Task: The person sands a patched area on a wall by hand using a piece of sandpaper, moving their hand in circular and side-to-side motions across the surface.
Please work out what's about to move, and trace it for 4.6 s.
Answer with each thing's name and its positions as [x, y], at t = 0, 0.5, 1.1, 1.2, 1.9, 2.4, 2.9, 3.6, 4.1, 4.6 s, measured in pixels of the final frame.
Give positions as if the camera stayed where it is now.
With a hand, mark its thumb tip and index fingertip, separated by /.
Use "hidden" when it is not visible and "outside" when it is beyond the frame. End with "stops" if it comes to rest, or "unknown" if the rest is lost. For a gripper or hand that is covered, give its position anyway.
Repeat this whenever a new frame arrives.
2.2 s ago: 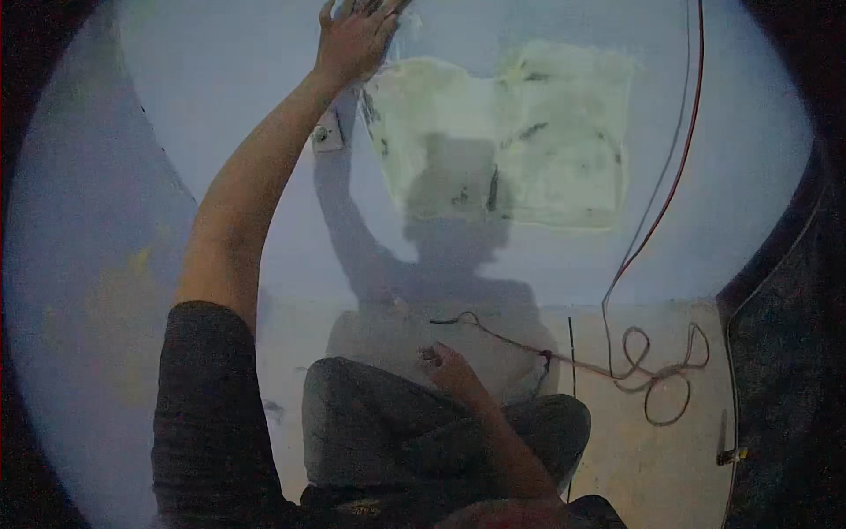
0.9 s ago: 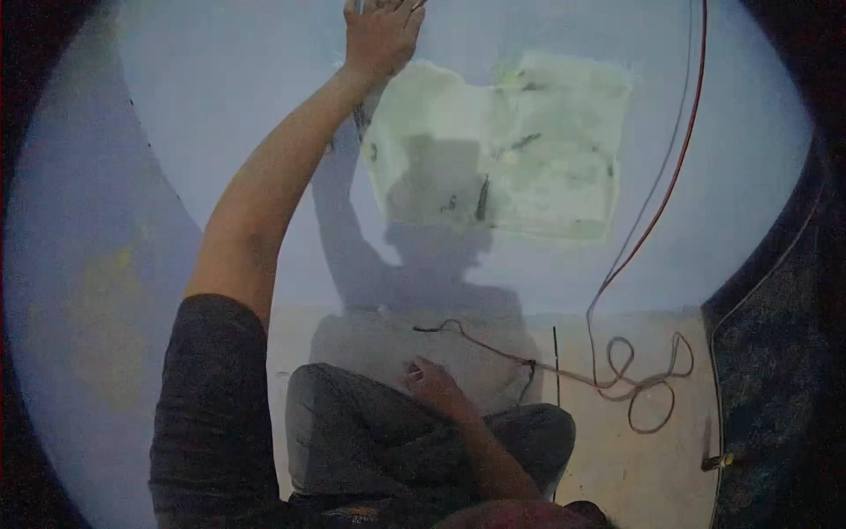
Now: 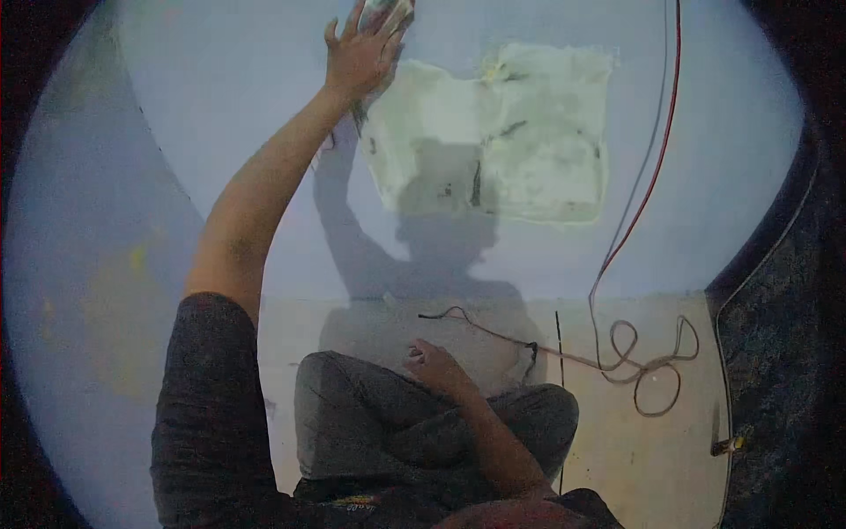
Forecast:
folded sandpaper: [390, 15] [414, 47] [433, 307] [442, 333] [435, 340] [432, 338] [436, 334] [442, 337] [432, 364] [442, 361]
left hand: [392, 40]/[397, 9] [422, 73]/[425, 43] [417, 300]/[429, 294] [426, 318]/[436, 318] [419, 325]/[442, 331] [420, 326]/[433, 329] [418, 325]/[435, 328] [423, 330]/[437, 337] [434, 357]/[435, 359] [443, 364]/[444, 356]
right hand: [404, 362]/[411, 347] [403, 367]/[409, 350] [449, 316]/[451, 310] [450, 320]/[446, 318] [440, 339]/[447, 345] [435, 340]/[440, 342] [444, 338]/[452, 332] [442, 342]/[446, 341] [433, 367]/[435, 361] [436, 371]/[439, 369]

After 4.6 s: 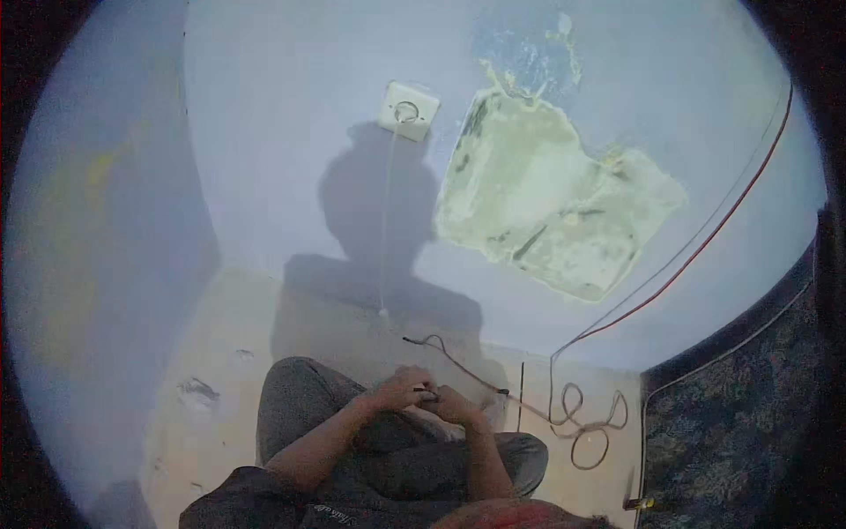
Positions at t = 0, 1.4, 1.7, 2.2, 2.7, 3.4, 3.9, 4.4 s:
folded sandpaper: [426, 393] outside [479, 61] [510, 26] [485, 3] [483, 81] outside [475, 58]
left hand: [430, 397]/[431, 389] [421, 368]/[419, 366] [420, 372]/[417, 371] [417, 365]/[414, 365] [417, 373]/[414, 375] [422, 370]/[414, 374] [422, 379]/[417, 378] [422, 378]/[416, 378]
right hand: [417, 402]/[417, 398] [491, 28]/outside [487, 94]/[472, 63] [527, 55]/[501, 17] [477, 15]/outside [495, 112]/[478, 76] outside [482, 96]/[470, 63]

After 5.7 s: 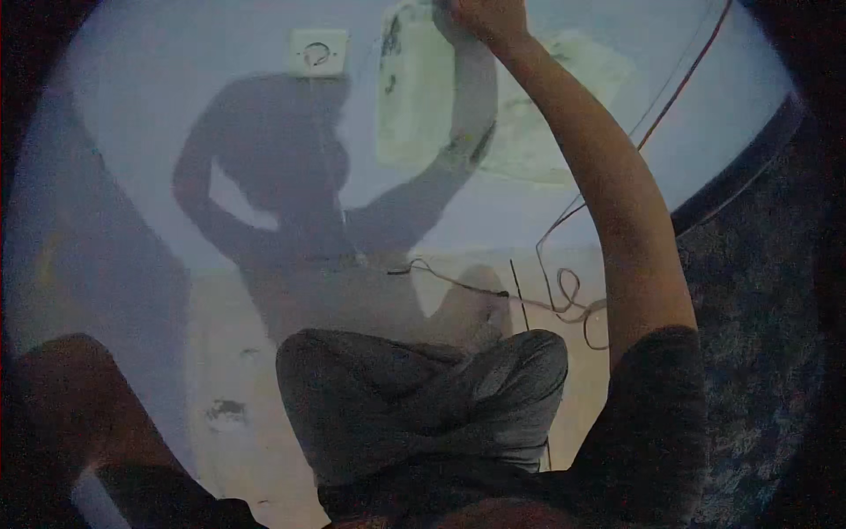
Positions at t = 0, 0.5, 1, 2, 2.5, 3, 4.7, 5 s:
folded sandpaper: hidden outside outside outside outside [477, 1] outside outside
right hand: outside outside outside outside outside [494, 24]/outside [483, 32]/[472, 0] outside

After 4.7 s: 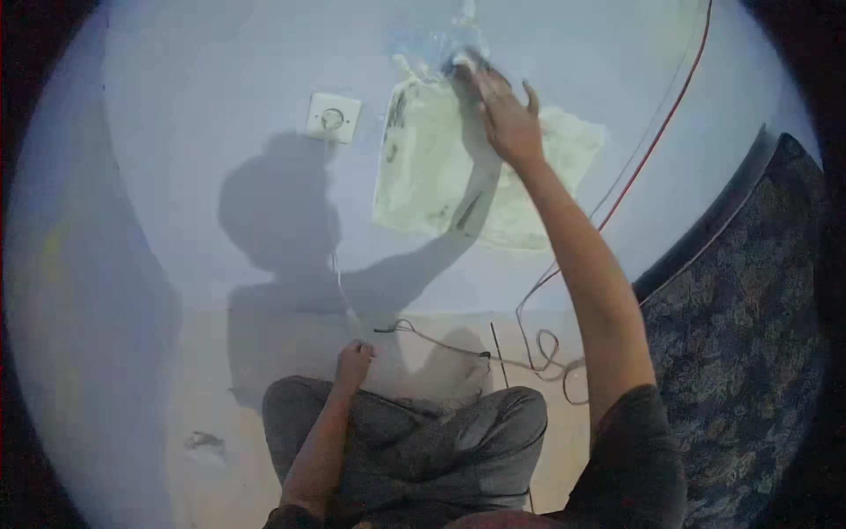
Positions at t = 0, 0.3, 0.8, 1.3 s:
folded sandpaper: [469, 69] [464, 65] [455, 60] [446, 55]
right hand: [479, 107]/[471, 76] [466, 11]/outside [462, 12]/outside [449, 84]/[453, 58]

